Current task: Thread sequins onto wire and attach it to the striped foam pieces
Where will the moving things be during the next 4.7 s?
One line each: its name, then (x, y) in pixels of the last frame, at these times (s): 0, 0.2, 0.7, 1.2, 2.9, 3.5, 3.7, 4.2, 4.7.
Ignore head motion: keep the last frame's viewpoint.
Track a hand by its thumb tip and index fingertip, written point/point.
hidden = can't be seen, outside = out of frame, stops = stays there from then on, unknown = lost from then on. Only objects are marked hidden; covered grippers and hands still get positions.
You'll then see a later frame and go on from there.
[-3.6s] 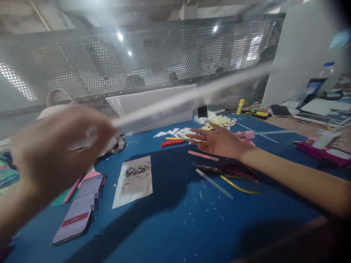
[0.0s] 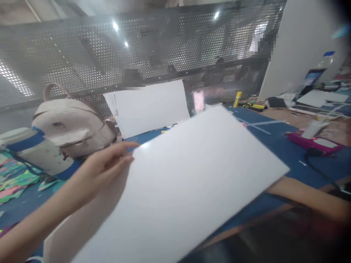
large white foam board: (175, 186) (175, 200) (175, 200) (172, 202) (173, 199) stops
red utility knife: (168, 134) (168, 134) (168, 134) (168, 134) (168, 134) (167, 126) (184, 117) (202, 158) (198, 172)
left hand: (134, 158)/(137, 148) (143, 169)/(148, 163) (141, 177)/(149, 172) (143, 180)/(155, 175) unknown

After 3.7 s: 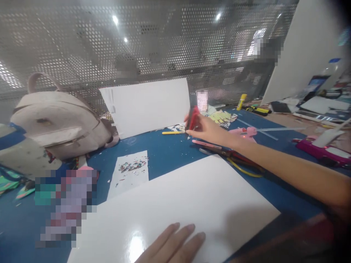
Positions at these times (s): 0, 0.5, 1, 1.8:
red utility knife: (192, 119) (216, 169) (209, 184) (209, 203)
right hand: (187, 132)/(185, 124) (204, 172)/(198, 164) (205, 184)/(193, 174) (205, 200)/(195, 193)

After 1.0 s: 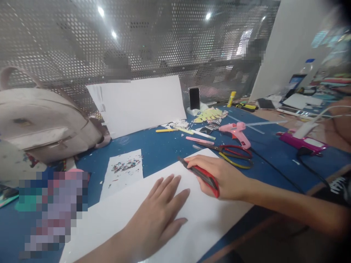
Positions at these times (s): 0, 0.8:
red utility knife: (203, 178) (203, 196)
left hand: (183, 219)/(189, 193) (177, 210)/(187, 195)
right hand: (199, 178)/(188, 169) (200, 194)/(190, 187)

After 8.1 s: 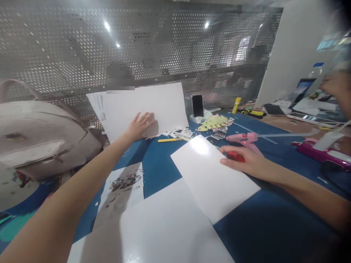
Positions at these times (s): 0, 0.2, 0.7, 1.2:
left hand: (150, 134)/(157, 122) (151, 135)/(158, 122) (147, 130)/(158, 119) (145, 115)/(153, 109)

